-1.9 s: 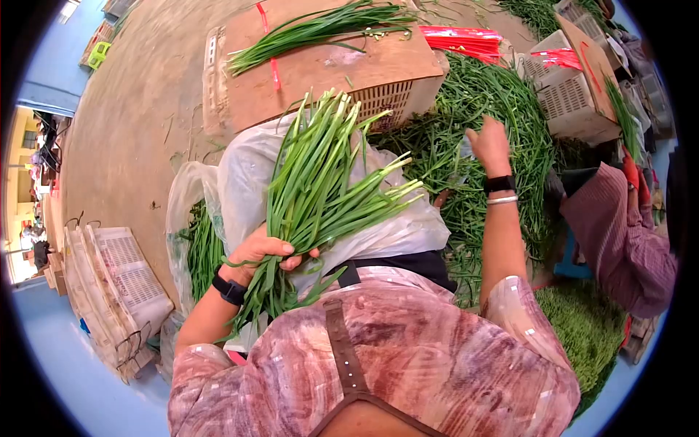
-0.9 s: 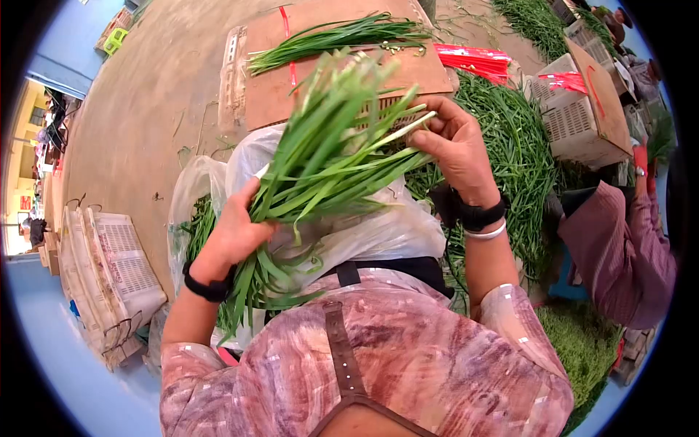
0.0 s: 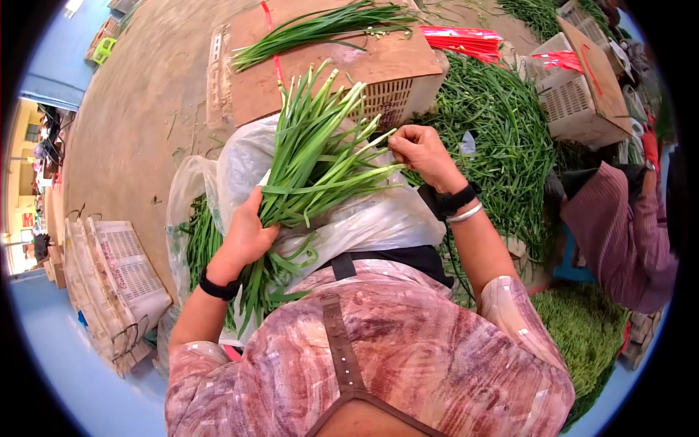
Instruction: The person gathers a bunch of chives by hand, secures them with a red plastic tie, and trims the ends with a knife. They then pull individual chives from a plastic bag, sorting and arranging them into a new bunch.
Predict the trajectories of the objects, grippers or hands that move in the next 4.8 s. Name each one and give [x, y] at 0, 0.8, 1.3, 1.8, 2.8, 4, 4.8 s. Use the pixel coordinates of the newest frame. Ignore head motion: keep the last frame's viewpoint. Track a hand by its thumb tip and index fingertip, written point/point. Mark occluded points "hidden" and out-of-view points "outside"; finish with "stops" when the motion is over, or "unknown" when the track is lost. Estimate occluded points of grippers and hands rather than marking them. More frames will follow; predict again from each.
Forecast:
large bunch of green chives: [306, 173] [284, 160] [289, 162] [290, 163] [283, 158] [290, 168] [300, 177]
left hand: [277, 221]/[278, 184] [240, 203]/[239, 155] [245, 213]/[248, 165] [245, 210]/[249, 164] [240, 200]/[243, 156] [243, 200]/[254, 160] [247, 203]/[264, 172]
right hand: [389, 138]/[392, 150] [414, 151]/[405, 153] [360, 126]/[364, 133] [441, 160]/[440, 163] [382, 127]/[381, 129] [450, 138]/[453, 133] [413, 133]/[412, 114]

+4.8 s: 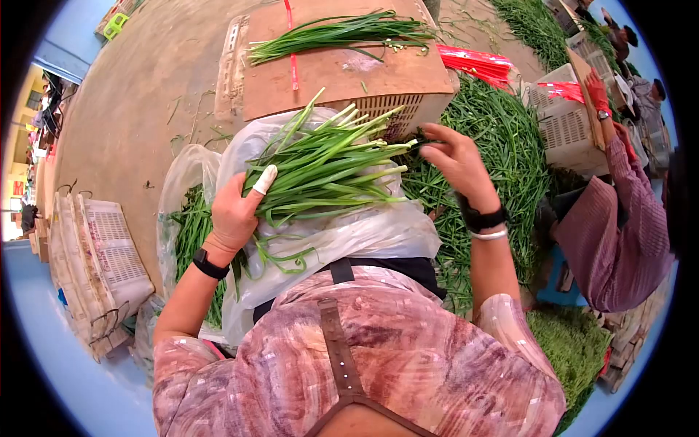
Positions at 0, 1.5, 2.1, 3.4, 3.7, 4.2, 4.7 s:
large bunch of green chives: [309, 178] [295, 175] [294, 181] [284, 183] [284, 185] [298, 182] [298, 181]
left hand: [251, 198]/[275, 169] [251, 193]/[265, 172] [250, 197]/[267, 180] [245, 197]/[260, 174] stops
right hand: [424, 148]/[425, 130] [401, 159]/[401, 160] [352, 162]/[358, 153] [346, 241]/[337, 227] [344, 228]/[337, 223] [397, 189]/[386, 180] [421, 186]/[421, 173]

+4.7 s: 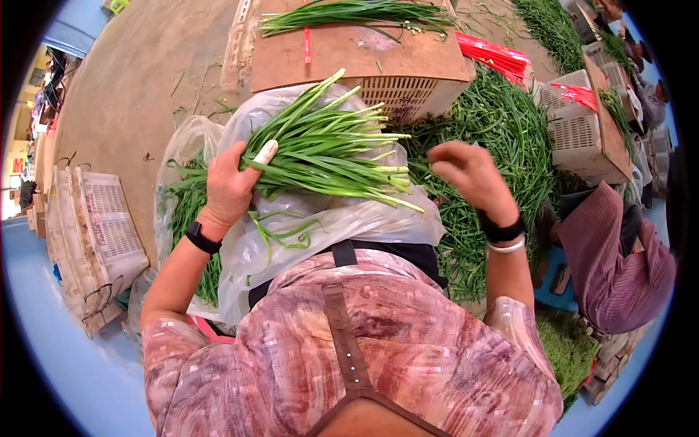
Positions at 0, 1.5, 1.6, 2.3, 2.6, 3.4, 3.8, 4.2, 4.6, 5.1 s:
large bunch of green chives: [306, 155] [287, 161] [293, 163] [301, 170] [300, 171] [301, 167] [303, 170] [309, 166] [281, 170] [278, 182]
left hand: [250, 169]/[272, 144] [260, 221]/[273, 194] [269, 226]/[283, 201] [278, 230]/[286, 202] [277, 230]/[287, 204] [276, 230]/[287, 207] [275, 229]/[286, 205] [277, 225]/[293, 206] [256, 209]/[289, 207] [275, 234]/[296, 211]
right hand: [433, 170]/[434, 157] [393, 117]/[386, 124] [410, 115]/[402, 121] [385, 169]/[388, 157] [383, 187]/[378, 170] [380, 175]/[373, 172] [383, 194]/[380, 190] [435, 127]/[430, 132] [474, 161]/[475, 151] [364, 164]/[363, 163]

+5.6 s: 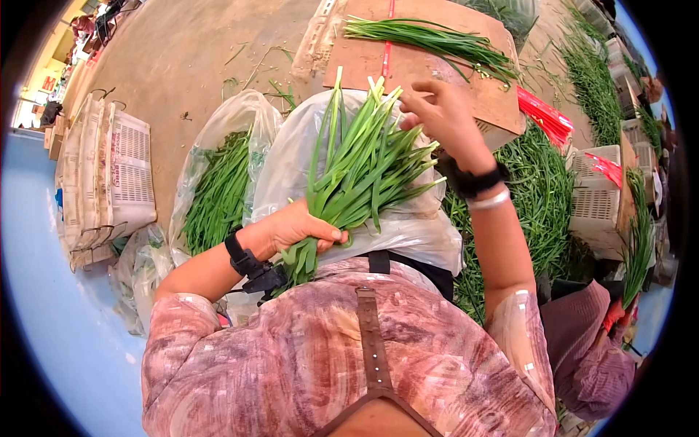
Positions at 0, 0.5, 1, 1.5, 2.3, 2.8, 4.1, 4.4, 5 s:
large bunch of green chives: [349, 175] [353, 178] [358, 173] [368, 173] [332, 181] [334, 182] [351, 178] [344, 178] [352, 176]
few long chive stalks: hidden [404, 141] [468, 114] [547, 174] hidden hidden hidden hidden hidden
left hand: [343, 236]/[354, 214] [325, 230]/[353, 206] [329, 232]/[348, 210] [334, 232]/[350, 215] [311, 209]/[343, 204] [309, 210]/[346, 200] [317, 222]/[341, 208] [318, 223]/[339, 206] [315, 212]/[342, 212]
right hand: [406, 96]/[412, 98] [444, 104]/[441, 100] [535, 106]/[533, 116] [595, 198]/[592, 201] [377, 220]/[330, 151] [385, 184]/[381, 173] [483, 146]/[487, 141] [419, 160]/[426, 155] [441, 138]/[448, 122]

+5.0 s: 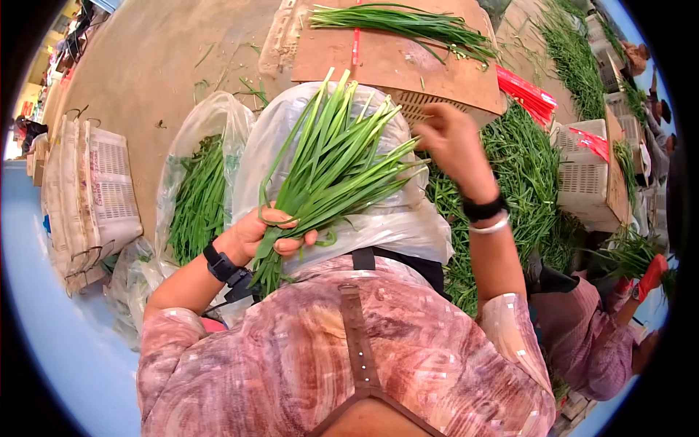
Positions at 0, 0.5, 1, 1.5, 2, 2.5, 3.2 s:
left hand: [290, 217]/[319, 212] [297, 224]/[320, 210] [301, 225]/[320, 205] [290, 215]/[317, 207] [290, 218]/[313, 205] [296, 223]/[317, 209] [299, 229]/[319, 212]
right hand: [418, 126]/[425, 109] [396, 132]/[397, 93] [441, 116]/[441, 85] [402, 146]/[403, 134] [391, 132]/[393, 112] [472, 125]/[473, 121] [442, 116]/[443, 114]

